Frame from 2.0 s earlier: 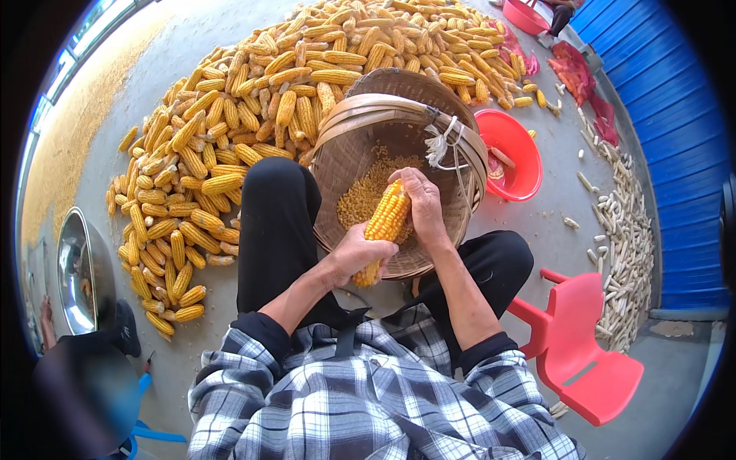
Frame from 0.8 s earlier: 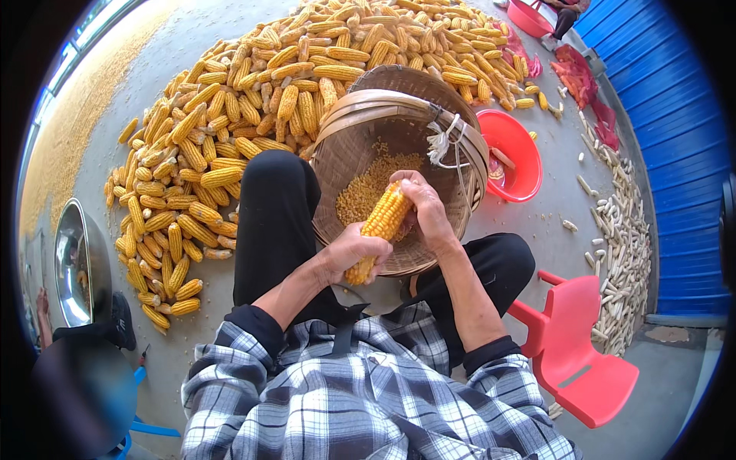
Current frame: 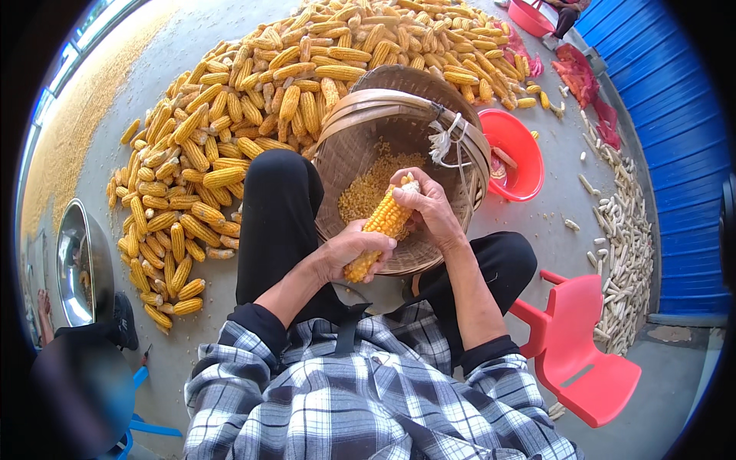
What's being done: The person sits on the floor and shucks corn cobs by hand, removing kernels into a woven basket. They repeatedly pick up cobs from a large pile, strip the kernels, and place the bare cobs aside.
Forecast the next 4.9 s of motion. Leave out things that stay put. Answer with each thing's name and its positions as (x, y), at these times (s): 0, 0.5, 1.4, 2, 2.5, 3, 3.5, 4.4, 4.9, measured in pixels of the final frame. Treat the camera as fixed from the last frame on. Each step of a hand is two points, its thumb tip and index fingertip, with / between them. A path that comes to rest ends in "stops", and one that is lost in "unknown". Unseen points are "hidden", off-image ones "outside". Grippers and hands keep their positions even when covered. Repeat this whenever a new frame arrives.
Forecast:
yellow corn cob: (381, 230) (385, 232) (389, 238) (380, 242) (385, 198) (393, 199) (387, 210) stops
left hand: (394, 243)/(390, 239) (394, 246)/(387, 227) (396, 253)/(383, 234) (390, 214)/(394, 198) (376, 166)/(376, 146) (376, 194)/(373, 163) (361, 204)/(370, 181) (363, 196)/(372, 189) (360, 196)/(367, 191)
right hand: (398, 184)/(397, 186) (398, 182)/(397, 188) (412, 171)/(404, 181) (408, 167)/(383, 176) (371, 212)/(372, 173) (387, 219)/(396, 177) (386, 228)/(390, 186) (393, 221)/(392, 180) (390, 222)/(388, 182)

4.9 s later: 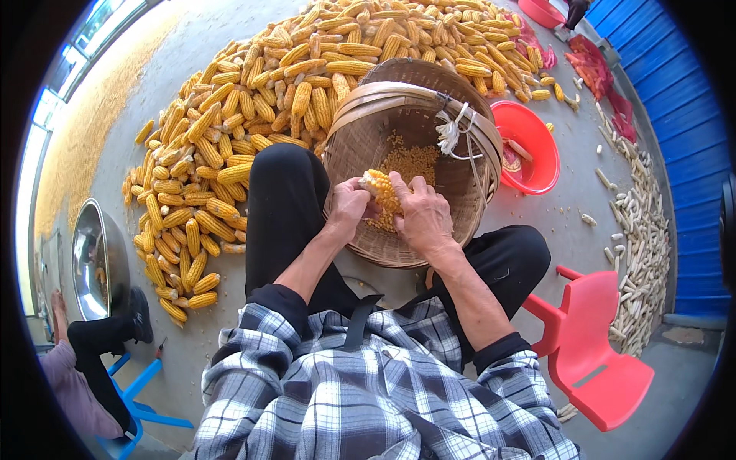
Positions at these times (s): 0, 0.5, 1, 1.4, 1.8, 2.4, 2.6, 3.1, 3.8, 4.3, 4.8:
yellow corn cob: (397, 199) (397, 207) (397, 210) (395, 212) (401, 208) (404, 201) (407, 205) (405, 215) (406, 211) (402, 212) (400, 219)
left hand: (370, 190)/(377, 185) (380, 180)/(378, 180) (376, 176)/(379, 185) (363, 170)/(366, 188) (389, 200)/(386, 183) (381, 189)/(384, 176) (385, 193)/(387, 180) (384, 211)/(382, 199) (387, 199)/(383, 187) (377, 194)/(384, 184) (390, 187)/(385, 179)
right hand: (400, 215)/(397, 175) (394, 222)/(396, 182) (395, 225)/(398, 187) (395, 229)/(396, 189) (409, 221)/(400, 188) (410, 217)/(410, 193) (412, 216)/(411, 198) (412, 230)/(412, 213) (413, 226)/(415, 207) (406, 228)/(411, 208) (389, 233)/(398, 212)

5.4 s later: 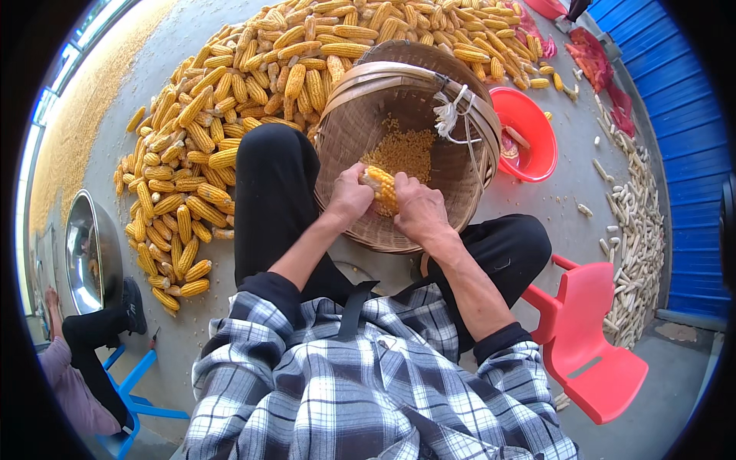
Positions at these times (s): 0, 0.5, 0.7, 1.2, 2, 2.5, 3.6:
yellow corn cob: (394, 193) (393, 197) (393, 196) (393, 203) (388, 176) (393, 193) (388, 182)
left hand: (378, 188)/(380, 174) (388, 177)/(384, 173) (387, 174)/(385, 165) (386, 167)/(379, 169) (402, 197)/(398, 176) (399, 216)/(396, 205) (384, 211)/(381, 182)
right hand: (402, 210)/(404, 190) (400, 209)/(403, 190) (397, 212)/(405, 191) (381, 223)/(385, 195) (413, 149)/(405, 144) (410, 153)/(413, 149) (412, 167)/(411, 140)

